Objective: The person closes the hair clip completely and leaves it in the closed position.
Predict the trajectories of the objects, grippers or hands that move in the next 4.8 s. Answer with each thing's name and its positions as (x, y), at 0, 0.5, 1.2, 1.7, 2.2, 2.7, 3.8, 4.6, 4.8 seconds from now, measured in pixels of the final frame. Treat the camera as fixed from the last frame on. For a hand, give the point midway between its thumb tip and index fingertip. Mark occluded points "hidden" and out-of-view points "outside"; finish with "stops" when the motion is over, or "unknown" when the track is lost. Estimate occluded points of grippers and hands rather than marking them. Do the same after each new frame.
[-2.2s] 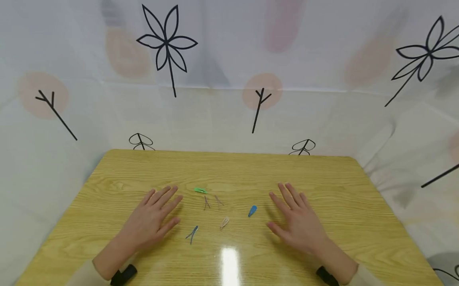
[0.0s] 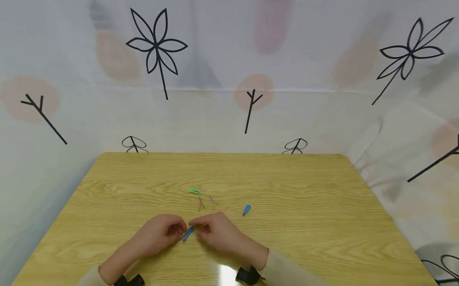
blue snap hair clip: (189, 234) (190, 230) (190, 225) (193, 221) (199, 219) (200, 218) (204, 213) stops
left hand: (190, 235) (193, 234) (195, 227) (199, 225) (202, 218) (204, 220) (207, 217) stops
right hand: (200, 229) (199, 233) (198, 228) (205, 221) (209, 220) (211, 217) (214, 212) (216, 216) (216, 217)

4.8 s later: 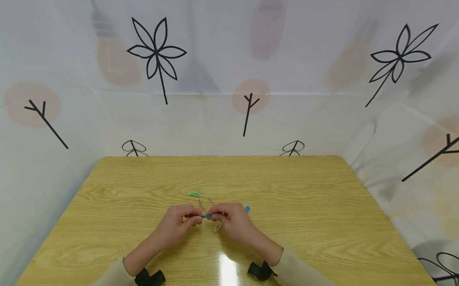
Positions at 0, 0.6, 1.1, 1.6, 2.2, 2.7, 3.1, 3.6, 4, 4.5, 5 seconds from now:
blue snap hair clip: (207, 216) (208, 218) (211, 226) (216, 235) stops
beige snap hair clip: (217, 226) (217, 226) (217, 226) (217, 226) (217, 226) (217, 226) (217, 226) (218, 226) (216, 223) (216, 218) (217, 215)
left hand: (209, 220) (210, 222) (213, 230) (219, 238) (219, 241) (217, 237) (220, 232) (222, 231) (222, 224) (220, 217) (220, 216)
right hand: (215, 218) (216, 218) (219, 226) (226, 235) (227, 238) (229, 231) (228, 225) (227, 227) (225, 226) (225, 223) (226, 219)

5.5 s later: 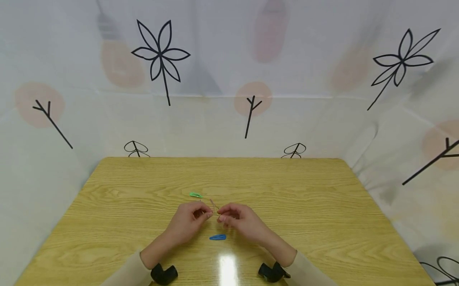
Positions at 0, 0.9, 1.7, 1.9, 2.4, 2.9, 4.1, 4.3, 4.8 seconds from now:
beige snap hair clip: (216, 214) (217, 212) (216, 216) (216, 217) (217, 220) (218, 221) (219, 230) stops
left hand: (218, 216) (220, 216) (219, 220) (219, 222) (221, 224) (222, 223) (222, 233) stops
right hand: (225, 217) (227, 216) (226, 220) (227, 220) (229, 222) (229, 222) (228, 230) stops

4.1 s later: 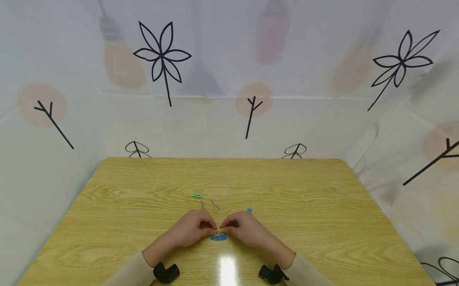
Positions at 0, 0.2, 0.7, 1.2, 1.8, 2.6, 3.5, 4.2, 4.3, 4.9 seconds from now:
blue snap hair clip: (250, 211) (250, 211) (250, 211) (250, 211) (250, 211) (247, 213) (244, 213) (241, 210) (240, 209) (239, 205)
left hand: (222, 233) (221, 233) (221, 231) (222, 228) (234, 217) (245, 213) (247, 216) (243, 212) (243, 210) (242, 206)
right hand: (228, 230) (227, 231) (229, 231) (232, 223) (253, 206) (254, 214) (253, 212) (250, 211) (249, 210) (249, 206)

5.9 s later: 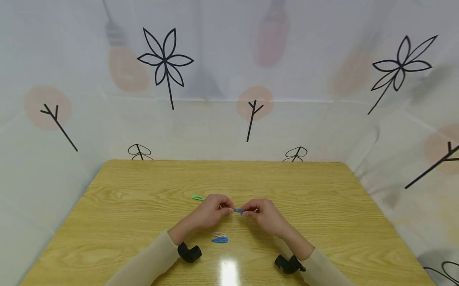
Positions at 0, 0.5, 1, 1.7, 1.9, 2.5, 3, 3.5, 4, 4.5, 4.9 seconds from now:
blue snap hair clip: (239, 211) (237, 215) (236, 218) (234, 219) (232, 220) (224, 226) (221, 228) stops
left hand: (240, 211) (238, 216) (237, 218) (236, 220) (234, 221) (226, 225) (223, 229) (222, 231) (222, 229) (221, 209) (222, 203)
right hand: (248, 214) (246, 218) (246, 220) (244, 222) (242, 222) (233, 226) (231, 229) (231, 231) (233, 225) (232, 214) (229, 212)

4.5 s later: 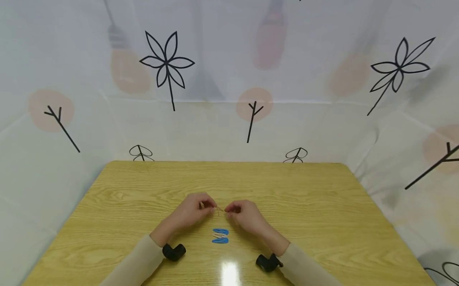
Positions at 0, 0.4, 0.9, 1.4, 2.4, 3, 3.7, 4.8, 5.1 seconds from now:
left hand: (221, 209) (223, 203) (223, 208) (223, 208) (228, 206) (228, 207) (227, 209) (226, 215) (226, 218)
right hand: (233, 215) (229, 213) (228, 213) (230, 212) (236, 202) (237, 207) (237, 209) (234, 215) (234, 217)

